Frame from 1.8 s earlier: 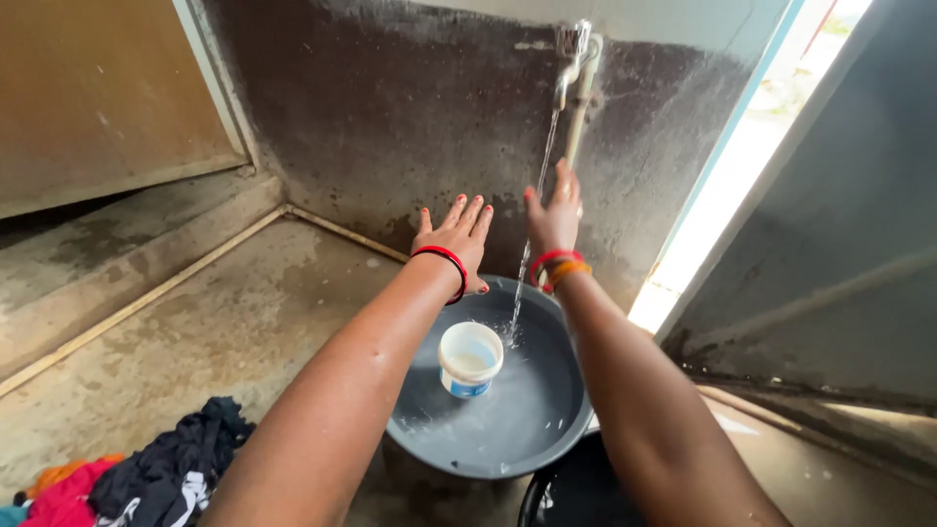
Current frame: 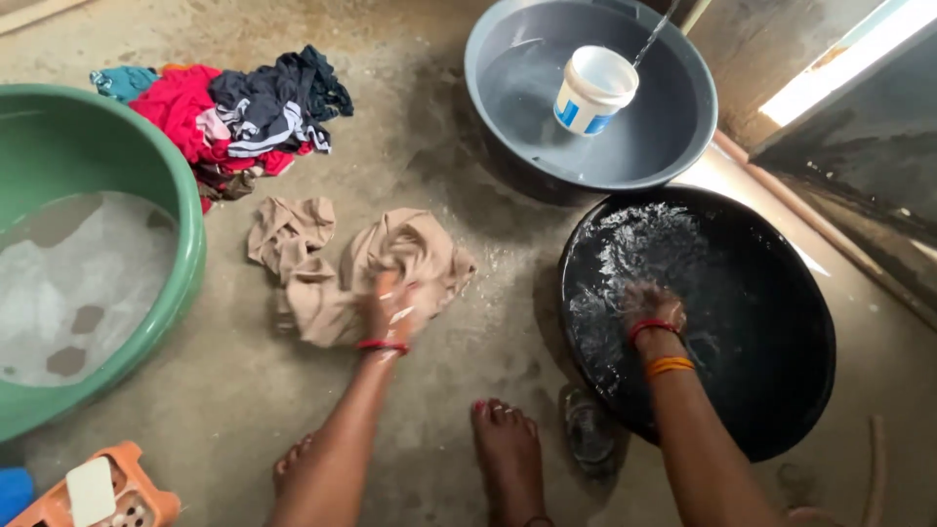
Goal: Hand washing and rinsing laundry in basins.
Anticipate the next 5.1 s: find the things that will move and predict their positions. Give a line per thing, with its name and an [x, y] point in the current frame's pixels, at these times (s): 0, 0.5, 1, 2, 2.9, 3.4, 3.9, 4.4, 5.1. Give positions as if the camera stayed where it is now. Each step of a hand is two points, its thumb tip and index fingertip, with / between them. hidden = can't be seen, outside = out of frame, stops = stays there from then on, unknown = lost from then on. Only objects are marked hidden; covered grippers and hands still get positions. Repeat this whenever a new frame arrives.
beige garment: [366, 271] [446, 295] [460, 322] [468, 320] [469, 378] [472, 376] [455, 406] [454, 403] [462, 430]
left hand: [414, 285]/[407, 278] [490, 313]/[471, 286] [495, 313]/[490, 298] [462, 319]/[455, 310] [469, 327]/[461, 303] [466, 312]/[458, 305] [455, 326]/[449, 326] [468, 339]/[444, 320] [410, 429]/[398, 411]
right hand: [658, 294]/[650, 265] [629, 282]/[615, 275] [604, 297]/[587, 292] [473, 317]/[474, 301] [484, 341]/[497, 314] [482, 352]/[474, 319] [470, 342]/[477, 332] [479, 348]/[483, 336] [469, 456]/[477, 410]

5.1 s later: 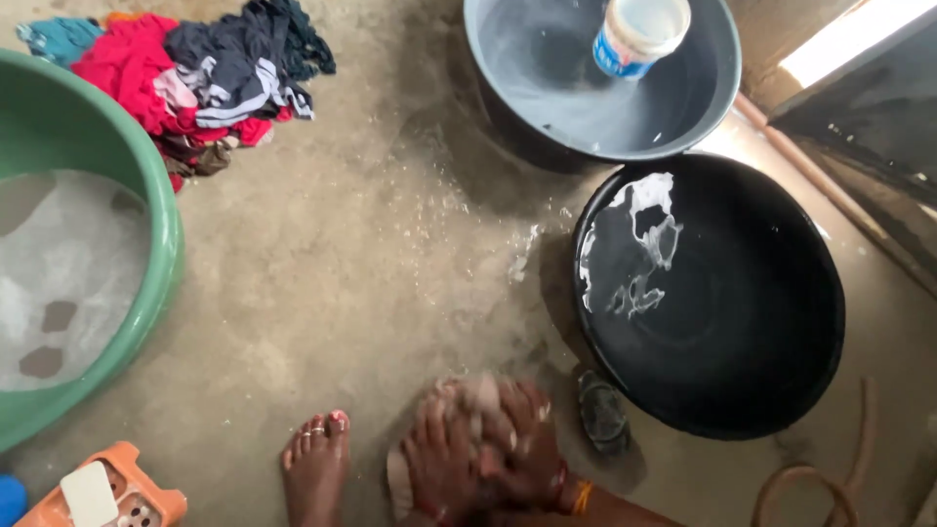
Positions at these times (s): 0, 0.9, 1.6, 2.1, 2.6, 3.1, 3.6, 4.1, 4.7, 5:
beige garment: [468, 425] [661, 354] [652, 286] [680, 265] [695, 290] [723, 309] [716, 285] stops
dark shorts with white stripes: [234, 73] [234, 73] [234, 73] [234, 73] [234, 73] [234, 73] [234, 73] [302, 141] [467, 272] [477, 272]
red garment with pale pink cloth: [139, 70] [139, 70] [139, 70] [139, 70] [139, 70] [139, 70] [139, 70] [186, 165] [251, 236] [280, 226]
left hand: [411, 416]/[398, 396] [687, 306]/[638, 266] [678, 297]/[677, 261] [687, 320]/[673, 302] [721, 316]/[690, 305] [465, 156]/[462, 152] [206, 141]/[153, 72] [318, 207]/[304, 201] [362, 254]/[356, 240] [378, 236]/[355, 201]
right hand: [476, 451]/[483, 402] [698, 331]/[704, 305] [678, 307]/[695, 280] [704, 288]/[744, 269] [700, 279]/[690, 279] [658, 254]/[661, 247] [324, 155]/[287, 112] [322, 210]/[310, 176] [486, 327]/[475, 264] [527, 259]/[509, 261]

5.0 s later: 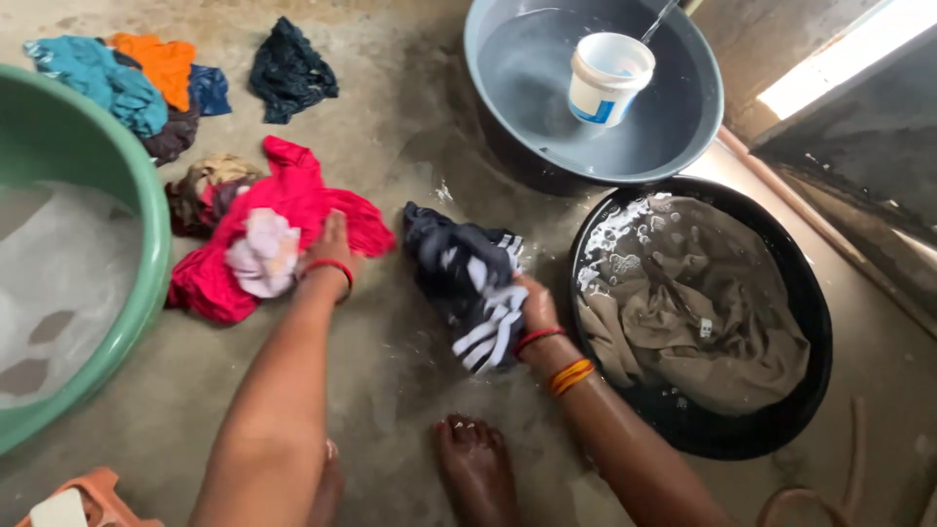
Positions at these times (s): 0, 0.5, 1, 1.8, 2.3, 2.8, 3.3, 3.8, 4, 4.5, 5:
dark shorts with white stripes: [468, 285] [484, 241] [450, 267] [462, 276] [459, 281] [461, 290] [450, 319] [516, 308] [494, 306] [513, 302] [533, 121]
left hand: [372, 250]/[350, 215] [428, 170]/[422, 178] [480, 333]/[475, 295] [488, 270]/[496, 235] [517, 295]/[524, 260] [501, 293]/[512, 269] [423, 357]/[427, 332] [462, 295]/[462, 276] [474, 305]/[496, 293] [457, 285]/[462, 272] [461, 95]/[463, 64]
right hand: [517, 273]/[499, 275] [560, 246]/[535, 237] [623, 259]/[609, 249] [623, 249]/[608, 234] [600, 241]/[585, 237] [592, 243]/[571, 239] [488, 362]/[495, 338] [617, 251]/[619, 256] [585, 277]/[589, 274] [592, 232]/[600, 218] outside/[642, 22]

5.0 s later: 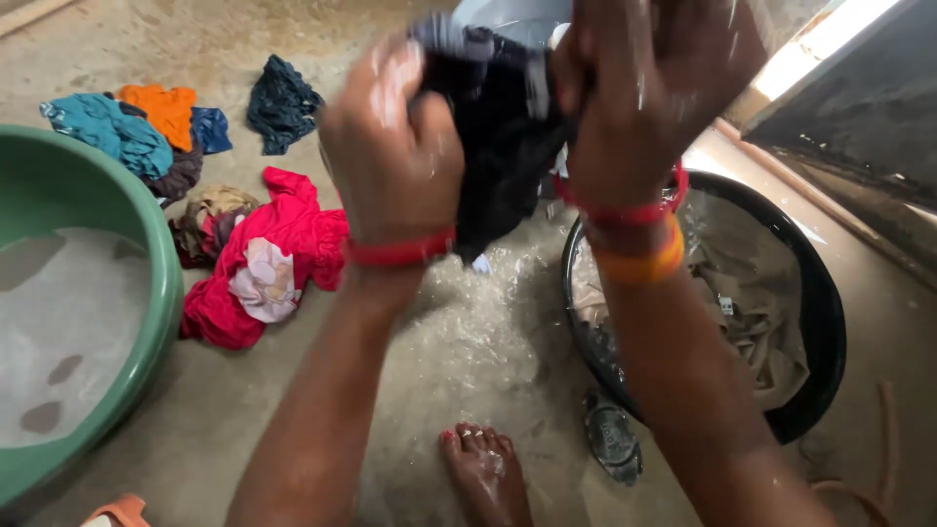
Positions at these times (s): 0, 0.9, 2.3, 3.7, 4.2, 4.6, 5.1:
dark shorts with white stripes: [490, 132] [424, 263] [475, 400] [469, 391] [466, 384] [467, 382] [466, 376]
left hand: [426, 112]/[425, 84] [463, 329]/[461, 288] [467, 360]/[457, 338] [466, 345]/[454, 336] [462, 335]/[450, 339] [463, 347]/[454, 346] [463, 366]/[449, 347]
right hand: [584, 3]/[577, 35] [459, 329]/[466, 291] [471, 369]/[472, 345] [467, 360]/[468, 335] [465, 344]/[467, 328] [467, 359]/[470, 341] [467, 389]/[468, 361]

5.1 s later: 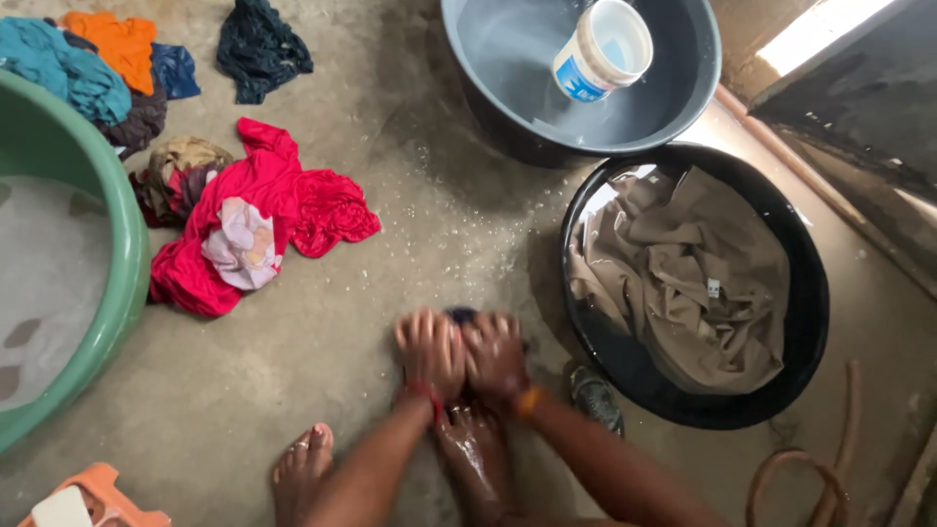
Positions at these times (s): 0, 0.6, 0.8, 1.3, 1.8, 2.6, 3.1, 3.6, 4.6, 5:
dark shorts with white stripes: [463, 351] [458, 370] [470, 370] [681, 286] [637, 272] [683, 257] [677, 269] [677, 269] [679, 258] [657, 262]
red garment with pale pink cloth: [256, 220] [256, 220] [256, 220] [256, 220] [256, 220] [256, 220] [414, 227] [453, 238] [459, 240] [451, 243]
left hand: [461, 342]/[446, 321] [457, 379]/[447, 362] [451, 324]/[446, 331] [659, 257]/[664, 251] [618, 274]/[617, 256] [456, 184]/[447, 172] [499, 261]/[486, 239] [549, 271]/[532, 265] [478, 274]/[473, 266] [491, 273]/[486, 249]
right hand: [463, 364]/[465, 336] [464, 401]/[461, 371] [464, 348]/[463, 329] [702, 278]/[709, 250] [654, 259]/[656, 262] [639, 235]/[653, 228] [638, 210]/[640, 214] [650, 196]/[627, 198] [666, 214]/[662, 209] [588, 210]/[597, 193]

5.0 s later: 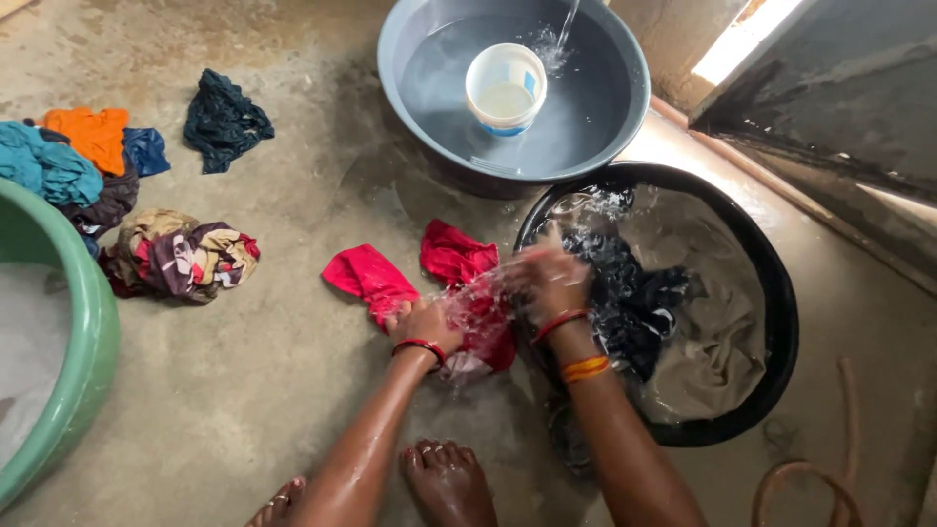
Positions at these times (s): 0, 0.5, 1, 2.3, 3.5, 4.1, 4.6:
red garment with pale pink cloth: [432, 296] [427, 288] [438, 243] [448, 406] [460, 381] [461, 413] [466, 430]
left hand: [460, 325]/[454, 302] [459, 321]/[454, 311] [440, 295]/[434, 268] [447, 379]/[440, 372] [439, 340]/[422, 330] [434, 392]/[423, 382] [438, 417]/[427, 398]
right hand: [542, 253]/[549, 236] [453, 332]/[446, 302] [456, 294]/[457, 267] [444, 370]/[447, 339] [451, 337]/[450, 320] [450, 407]/[456, 383] [449, 418]/[446, 395]

